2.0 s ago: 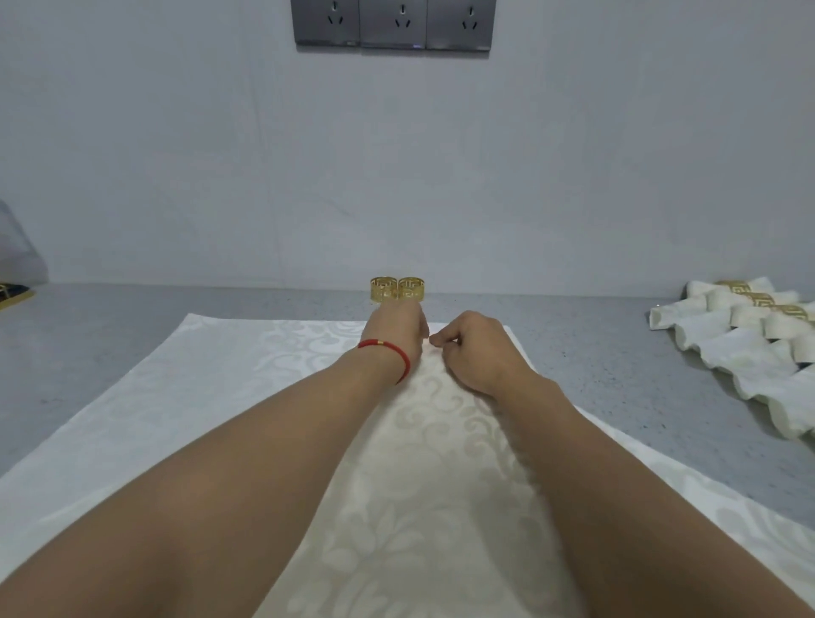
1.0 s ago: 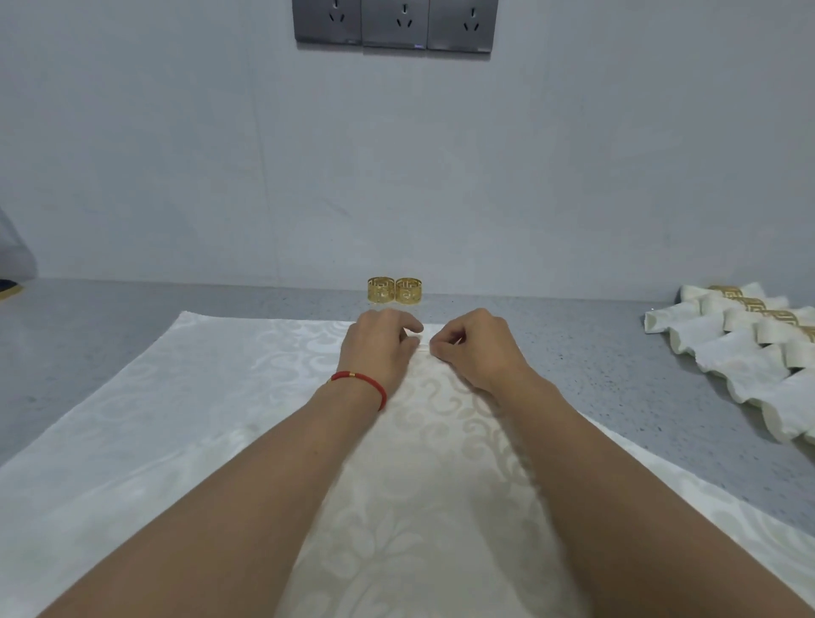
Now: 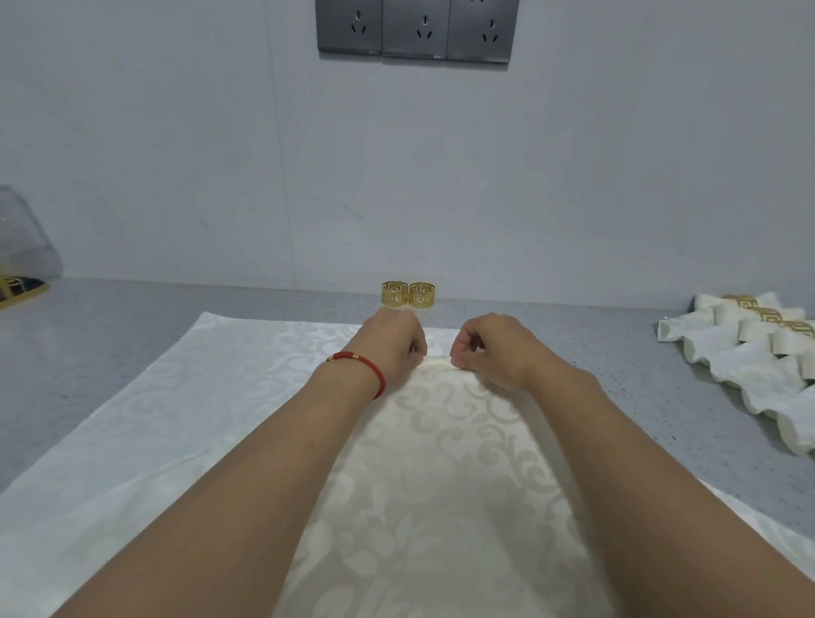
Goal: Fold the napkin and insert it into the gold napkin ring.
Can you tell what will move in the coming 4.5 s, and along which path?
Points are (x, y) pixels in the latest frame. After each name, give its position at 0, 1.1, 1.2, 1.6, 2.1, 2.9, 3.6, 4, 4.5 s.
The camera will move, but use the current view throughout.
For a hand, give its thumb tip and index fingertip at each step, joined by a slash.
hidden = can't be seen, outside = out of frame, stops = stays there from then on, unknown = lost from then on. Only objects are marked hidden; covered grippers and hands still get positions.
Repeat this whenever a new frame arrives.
cream patterned cloth napkin: (439, 497) (441, 504) (441, 504) (446, 508) (447, 505) (438, 513) stops
left hand: (411, 349)/(421, 354) (406, 358)/(416, 360) (401, 356)/(415, 360) (405, 361)/(419, 371) (395, 371)/(417, 372) (399, 379)/(409, 381) (377, 389)/(394, 388) (370, 406)/(392, 418) (356, 418)/(388, 426)
right hand: (459, 360)/(460, 362) (469, 365)/(466, 363) (477, 366)/(468, 364) (466, 369)/(466, 374) (476, 387)/(469, 378) (478, 387)/(480, 390) (498, 403)/(491, 408) (512, 421)/(488, 425) (519, 427)/(503, 429)

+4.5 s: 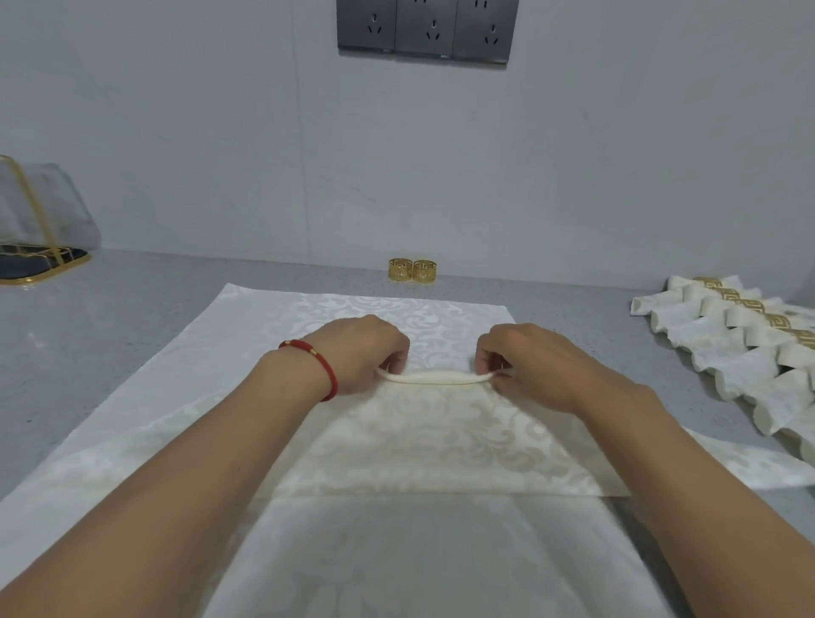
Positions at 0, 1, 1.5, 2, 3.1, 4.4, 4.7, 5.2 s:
cream patterned cloth napkin: (439, 440) (438, 426) (435, 415) (437, 415) (443, 436) (404, 442) (395, 446) (396, 455)
left hand: (371, 363)/(396, 370) (380, 374)/(391, 377) (368, 380)/(390, 379) (371, 384)/(385, 380) (369, 412)/(384, 423) (380, 431)/(367, 442) (388, 428)/(363, 423) (363, 443)/(386, 449)
right hand: (502, 374)/(489, 375) (491, 384)/(485, 380) (499, 392)/(497, 388) (498, 397)/(496, 386) (519, 438)/(507, 430) (413, 416)/(449, 370) (401, 436)/(444, 368) (400, 436)/(450, 367)

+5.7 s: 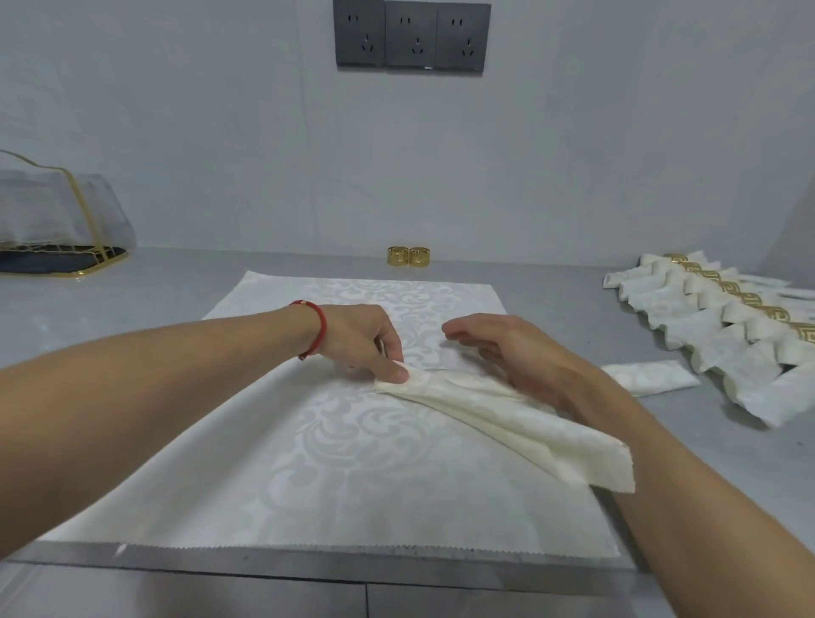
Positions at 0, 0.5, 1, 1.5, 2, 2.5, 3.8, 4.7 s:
cream patterned cloth napkin: (458, 392) (458, 390) (457, 391) (430, 394) (417, 394) (422, 378) (414, 344) (318, 294)
left hand: (411, 379)/(400, 376) (412, 386)/(392, 375) (410, 379)/(388, 361) (394, 374)/(386, 373) (429, 373)/(412, 375) (424, 365)/(422, 354) (401, 354)/(395, 328) (302, 305)/(294, 300)
right hand: (461, 331)/(441, 337) (468, 377)/(490, 372) (477, 347)/(464, 372) (432, 380)/(459, 378) (434, 386)/(457, 374) (443, 376)/(435, 363) (453, 307)/(442, 316) (426, 258)/(432, 267)

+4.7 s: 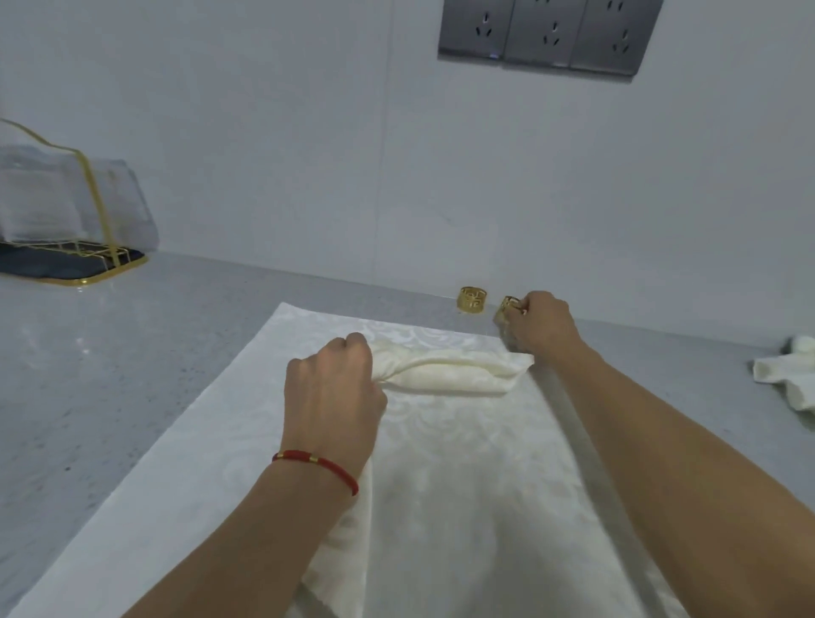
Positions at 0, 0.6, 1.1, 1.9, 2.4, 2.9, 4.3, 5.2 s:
cream patterned cloth napkin: (388, 364) (455, 372) (476, 383) (569, 432) (588, 426) (621, 461) (614, 497) (652, 476)
gold napkin ring: (511, 310) (663, 408) (630, 444) (598, 431) (613, 432) (633, 454) (642, 496) (614, 466)
left hand: (362, 375)/(356, 374) (407, 407)/(402, 392) (421, 407)/(416, 397) (498, 448)/(504, 439) (493, 431)/(501, 432) (532, 431)/(552, 467) (612, 486)/(586, 441) (570, 460)/(563, 416)
right hand: (514, 310)/(519, 322) (661, 412)/(662, 380) (614, 475)/(614, 415) (578, 457)/(584, 393) (630, 426)/(607, 439) (622, 452)/(601, 448) (594, 476)/(595, 474) (635, 451)/(621, 437)

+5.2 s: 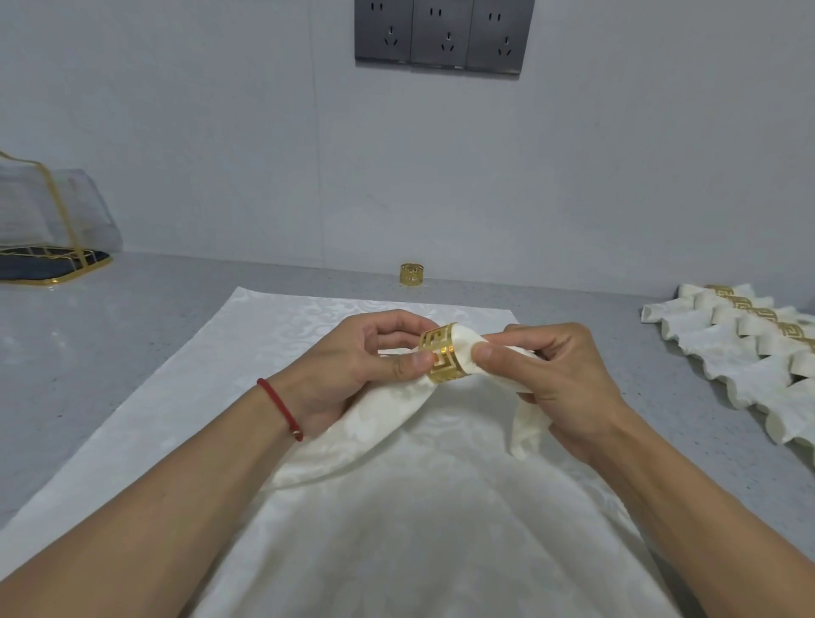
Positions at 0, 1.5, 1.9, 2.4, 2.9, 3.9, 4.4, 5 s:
cream patterned cloth napkin: (458, 353) (463, 363) (480, 334) (763, 414) outside outside stops
gold napkin ring: (442, 353) (443, 361) (470, 336) (779, 420) outside outside stops
white patterned cloth napkin: (401, 452) (401, 452) (401, 452) (401, 452) (401, 452) (401, 452) (370, 442) (423, 496)
left hand: (430, 361)/(437, 339) (446, 375)/(444, 335) (439, 320)/(446, 302) (693, 390)/(681, 366) outside (745, 492)/(771, 474) outside/(503, 531) outside
right hand: (477, 353)/(472, 347) (484, 335)/(484, 360) (530, 346)/(503, 353) outside/(785, 432) outside outside (546, 474)/(535, 466) outside

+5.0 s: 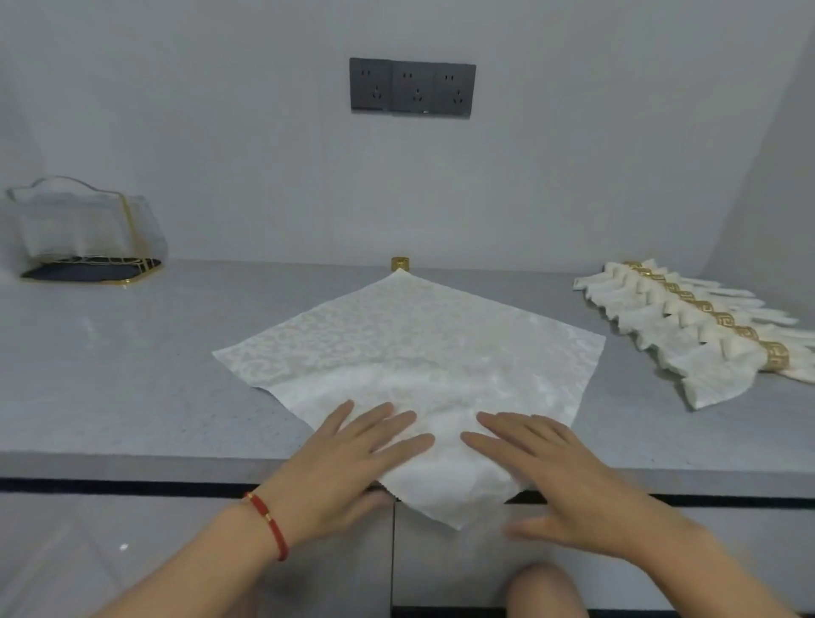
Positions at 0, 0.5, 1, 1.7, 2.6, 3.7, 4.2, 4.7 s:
white patterned cloth napkin: (414, 363) (411, 360) (416, 353) (413, 354) (415, 355) (411, 382) stops
left hand: (397, 492)/(428, 436) (358, 403)/(375, 421) (378, 291)/(367, 302) (424, 310)/(425, 297) (427, 309)/(427, 294) (404, 292)/(403, 295) (400, 295)/(405, 294) (406, 294)/(402, 301)
right hand: (495, 523)/(466, 433) (484, 465)/(466, 431) (457, 281)/(473, 301) (423, 323)/(436, 323) (441, 293)/(442, 295) (431, 294)/(418, 298) (425, 294)/(419, 296) (421, 294)/(421, 301)

